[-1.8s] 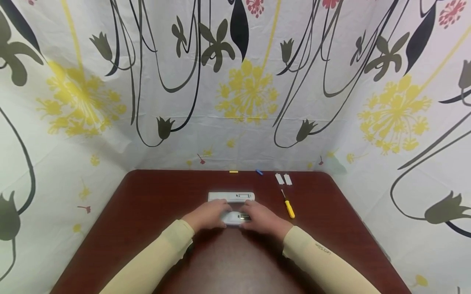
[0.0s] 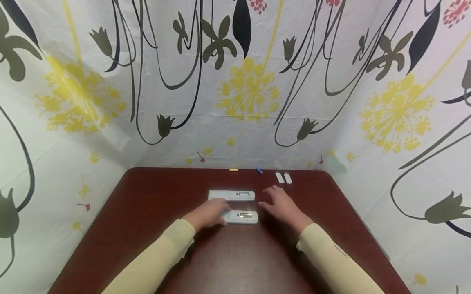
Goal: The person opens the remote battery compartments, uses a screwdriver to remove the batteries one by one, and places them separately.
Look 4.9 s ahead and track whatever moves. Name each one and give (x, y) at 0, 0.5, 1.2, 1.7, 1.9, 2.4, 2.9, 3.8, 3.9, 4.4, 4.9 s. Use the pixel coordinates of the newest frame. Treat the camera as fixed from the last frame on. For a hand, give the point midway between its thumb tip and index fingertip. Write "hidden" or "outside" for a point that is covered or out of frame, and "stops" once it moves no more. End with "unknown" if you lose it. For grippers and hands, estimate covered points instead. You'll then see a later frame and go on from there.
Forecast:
yellow-handled screwdriver: (288, 202) (288, 202) (288, 202) (287, 202) (287, 202) (288, 202) (287, 203) (287, 199) (286, 198) (275, 198) (269, 206)
right hand: (265, 198) (288, 191) (294, 196) (291, 201) (291, 200) (290, 200) (290, 202) (289, 199) (288, 198) (276, 200) (270, 208)

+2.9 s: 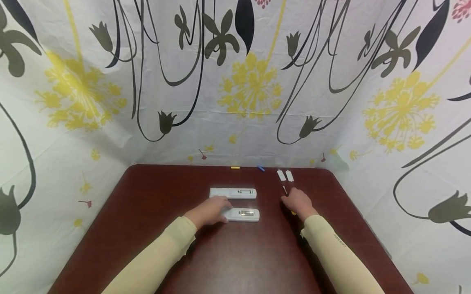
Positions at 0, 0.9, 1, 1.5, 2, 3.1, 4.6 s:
yellow-handled screwdriver: (289, 201) (289, 198) (288, 196) (277, 197) (272, 204) (268, 208) (265, 205)
right hand: (291, 200) (291, 197) (289, 196) (277, 198) (271, 207) (268, 212) (263, 207)

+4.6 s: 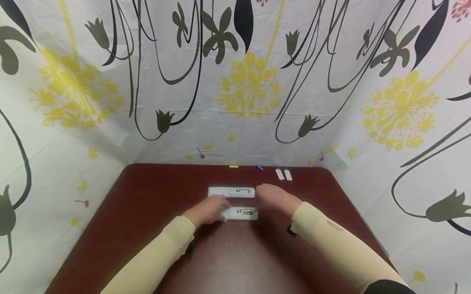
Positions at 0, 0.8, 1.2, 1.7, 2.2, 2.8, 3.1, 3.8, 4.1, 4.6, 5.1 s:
yellow-handled screwdriver: (263, 204) (266, 205) (265, 206) (262, 194) (270, 206) (270, 207) (270, 198) (269, 205) stops
black and gold battery: (247, 211) (247, 211) (246, 210) (247, 211) (246, 211) (246, 210) (232, 203) stops
right hand: (262, 207) (268, 209) (267, 210) (260, 199) (270, 212) (268, 210) (271, 200) (270, 208) (271, 211) (268, 209) (260, 203)

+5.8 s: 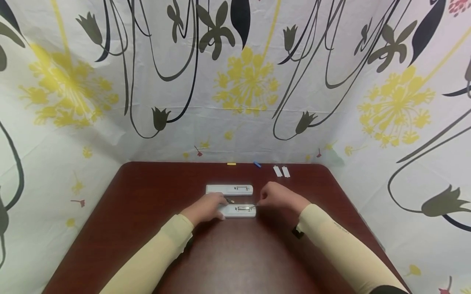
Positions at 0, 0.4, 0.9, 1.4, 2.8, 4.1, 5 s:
yellow-handled screwdriver: (264, 203) (267, 203) (268, 192) (267, 194) (266, 194) (281, 193) (290, 191)
black and gold battery: (244, 209) (245, 208) (257, 194) stops
right hand: (266, 206) (268, 208) (262, 193) (265, 195) (266, 192) (281, 190) (292, 189)

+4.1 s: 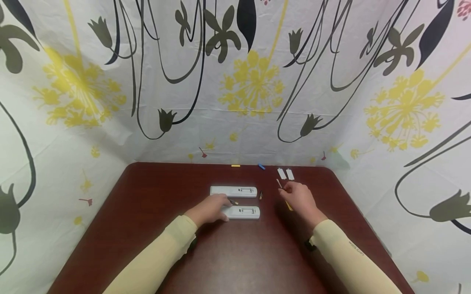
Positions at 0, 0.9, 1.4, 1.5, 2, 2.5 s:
yellow-handled screwdriver: (285, 195) (295, 194) (296, 194) (296, 194) (295, 196) (294, 199)
right hand: (286, 193) (296, 191) (298, 191) (298, 191) (298, 195) (297, 197)

